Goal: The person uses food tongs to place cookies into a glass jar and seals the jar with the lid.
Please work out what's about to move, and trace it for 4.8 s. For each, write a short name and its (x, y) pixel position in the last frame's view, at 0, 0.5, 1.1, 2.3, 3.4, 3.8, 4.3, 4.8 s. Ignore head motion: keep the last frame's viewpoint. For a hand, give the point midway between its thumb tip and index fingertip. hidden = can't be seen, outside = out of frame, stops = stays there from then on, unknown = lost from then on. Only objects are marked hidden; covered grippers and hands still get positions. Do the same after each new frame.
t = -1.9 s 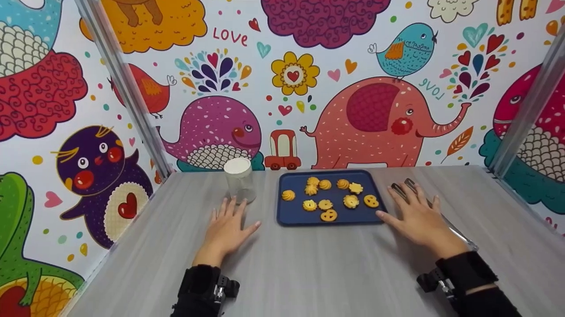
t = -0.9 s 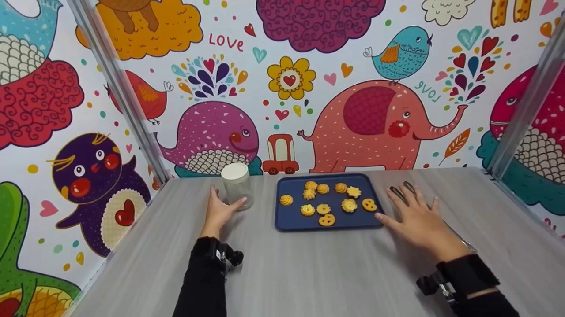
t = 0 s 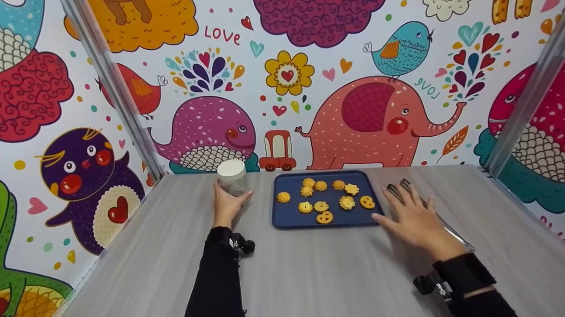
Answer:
clear glass jar: (234, 183) (233, 183) (231, 181) (307, 228) (329, 260) stops
white round jar lid: (230, 168) (231, 168) (227, 165) (307, 202) (330, 236) stops
left hand: (234, 188) (233, 188) (235, 187) (310, 222) (330, 251) stops
right hand: (377, 206) (376, 206) (376, 205) (375, 208) (375, 207) (377, 207) (366, 202) (337, 218)

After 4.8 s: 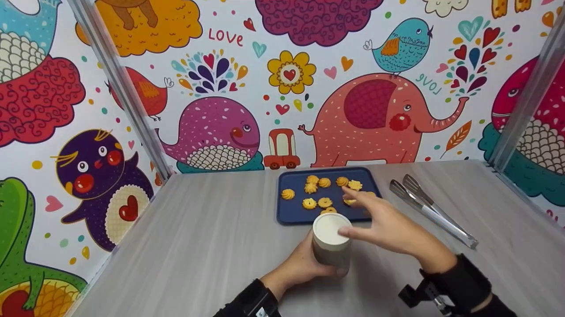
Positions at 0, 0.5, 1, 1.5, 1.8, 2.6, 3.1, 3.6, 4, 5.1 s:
right hand: (339, 212) (323, 233) (324, 234) (322, 235) (322, 235) (322, 234) (322, 235) (322, 235) (322, 240) (327, 237)

